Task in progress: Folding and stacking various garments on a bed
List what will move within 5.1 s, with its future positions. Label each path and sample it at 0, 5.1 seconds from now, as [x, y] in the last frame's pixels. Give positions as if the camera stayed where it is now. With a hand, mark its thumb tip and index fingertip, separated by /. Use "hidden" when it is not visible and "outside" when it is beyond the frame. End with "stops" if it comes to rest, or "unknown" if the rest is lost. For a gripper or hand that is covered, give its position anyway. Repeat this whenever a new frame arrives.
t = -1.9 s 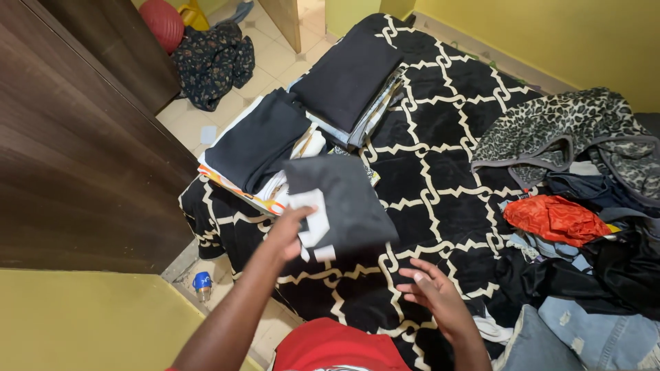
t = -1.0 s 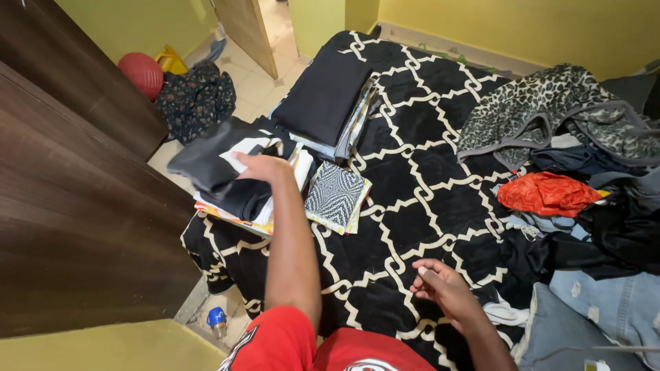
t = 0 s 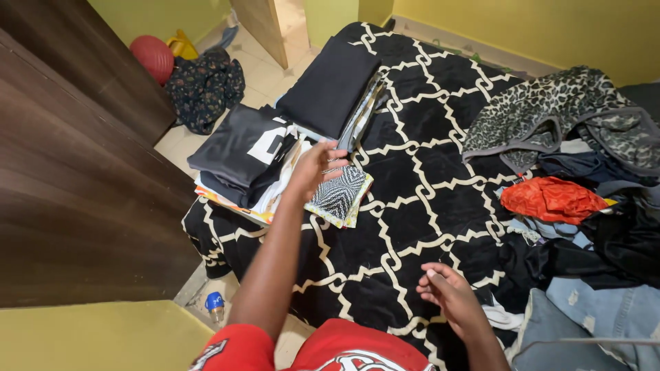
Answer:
yellow jersey with black and white stripes: [610, 202] outside
right hand: [430, 272]/[422, 268] outside

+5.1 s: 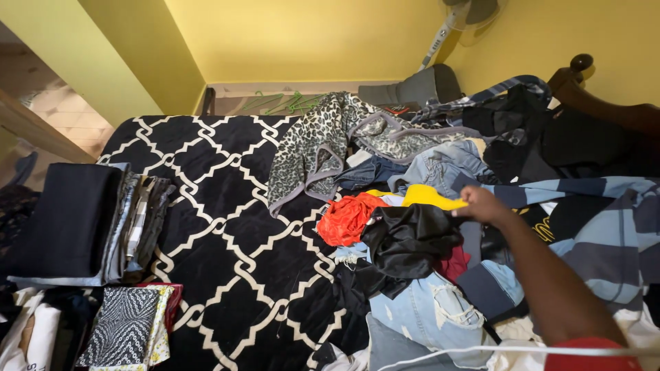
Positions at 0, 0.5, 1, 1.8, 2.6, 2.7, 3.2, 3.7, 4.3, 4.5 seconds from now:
yellow jersey with black and white stripes: [425, 198] [441, 155] outside outside outside outside outside outside outside outside
right hand: [455, 215]/[463, 203] [510, 73]/[544, 81] outside outside outside outside outside outside outside [366, 347]/[364, 352]

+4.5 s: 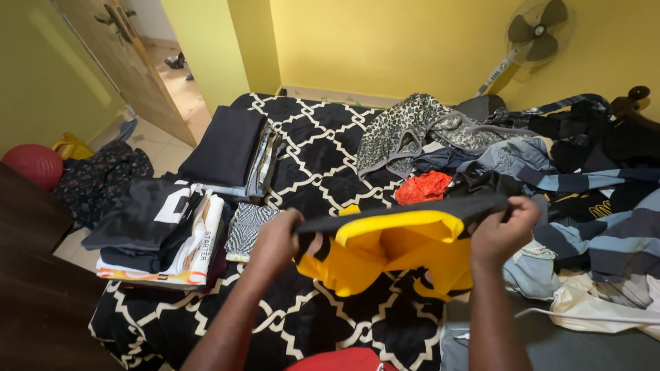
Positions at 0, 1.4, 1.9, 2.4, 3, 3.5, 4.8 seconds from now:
yellow jersey with black and white stripes: [390, 247] [360, 251] [365, 255] [363, 252] [362, 253] [364, 249] [381, 261]
left hand: [296, 234]/[303, 225] [331, 200]/[335, 206] [366, 234]/[364, 240] [347, 248]/[366, 240] [340, 225]/[353, 217] [322, 224]/[335, 220] [367, 257]/[363, 212]
right hand: [508, 207]/[513, 202] [394, 195]/[391, 198] [376, 221]/[367, 205] [377, 237]/[370, 208] [386, 247]/[363, 229] [397, 237]/[377, 219] [406, 238]/[384, 214]

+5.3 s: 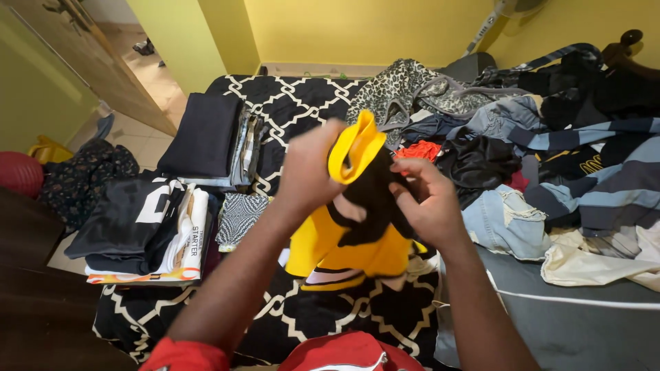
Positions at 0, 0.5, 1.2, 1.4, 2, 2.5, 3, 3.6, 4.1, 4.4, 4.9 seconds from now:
yellow jersey with black and white stripes: [356, 222] [317, 177] [299, 184] [313, 186] [317, 200] [338, 204] [334, 234] stops
left hand: [360, 157]/[352, 141] [319, 91]/[307, 78] [208, 86]/[218, 82] [187, 107]/[200, 109] [84, 69]/[56, 40] [297, 112]/[265, 87] [292, 306]/[281, 295] [295, 315]/[293, 310] [284, 322]/[283, 326] [280, 328]/[277, 338] [275, 333]/[273, 341]
right hand: [393, 187]/[390, 165] [354, 213]/[354, 184] [451, 178]/[441, 175] [522, 145]/[514, 133] [579, 150]/[570, 162] [424, 144]/[435, 123] [379, 303]/[382, 295] [370, 313]/[366, 307] [374, 244]/[382, 238] [388, 209]/[405, 219] [406, 195]/[407, 197]

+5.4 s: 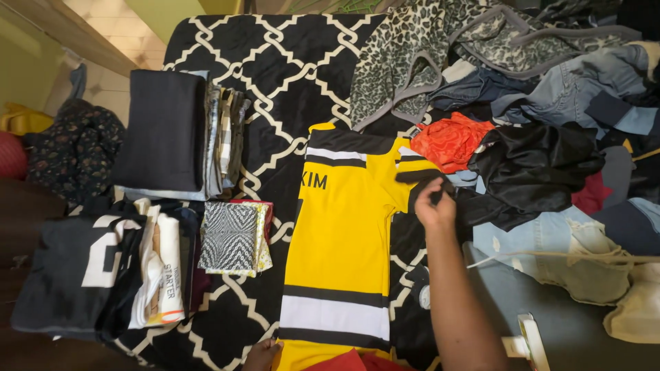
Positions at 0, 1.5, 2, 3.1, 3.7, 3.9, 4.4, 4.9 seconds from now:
yellow jersey with black and white stripes: [343, 242] [340, 235] [344, 229] [344, 225] [348, 227] [345, 227] [335, 237] [337, 254]
left hand: [281, 341]/[272, 351] [332, 191]/[333, 191] [324, 191]/[323, 189] [356, 164]/[341, 145] [360, 151]/[355, 131] [349, 173]/[335, 164] [300, 253]/[292, 246] [301, 329]/[287, 320]
right hand: [440, 185]/[437, 180] [373, 215]/[369, 218] [390, 188]/[381, 188] [369, 219]/[374, 209] [372, 217]/[379, 210] [370, 214]/[376, 207] [368, 226]/[379, 224] [379, 315]/[391, 304]

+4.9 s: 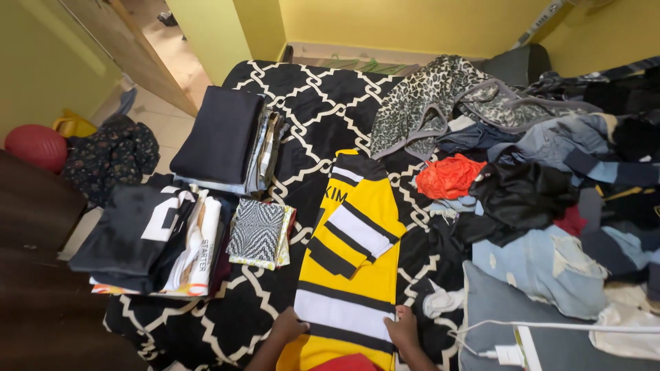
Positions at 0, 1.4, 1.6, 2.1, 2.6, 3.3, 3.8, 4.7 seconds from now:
yellow jersey with black and white stripes: [351, 258] [350, 274] [351, 248] [356, 240] [355, 243] [353, 291] [354, 291] [358, 293]
left hand: [310, 325]/[296, 317] [290, 327]/[288, 316] [304, 258]/[312, 257] [311, 284]/[300, 281] [309, 286]/[311, 289] [298, 315]/[285, 318] [383, 309]/[378, 290] [309, 338]/[298, 325]
right hand: [386, 316]/[396, 308] [386, 352]/[383, 346] [401, 288]/[397, 282] [386, 297]/[403, 301] [390, 304]/[398, 302] [404, 356]/[411, 361] [408, 361]/[413, 362] [406, 361]/[412, 358]

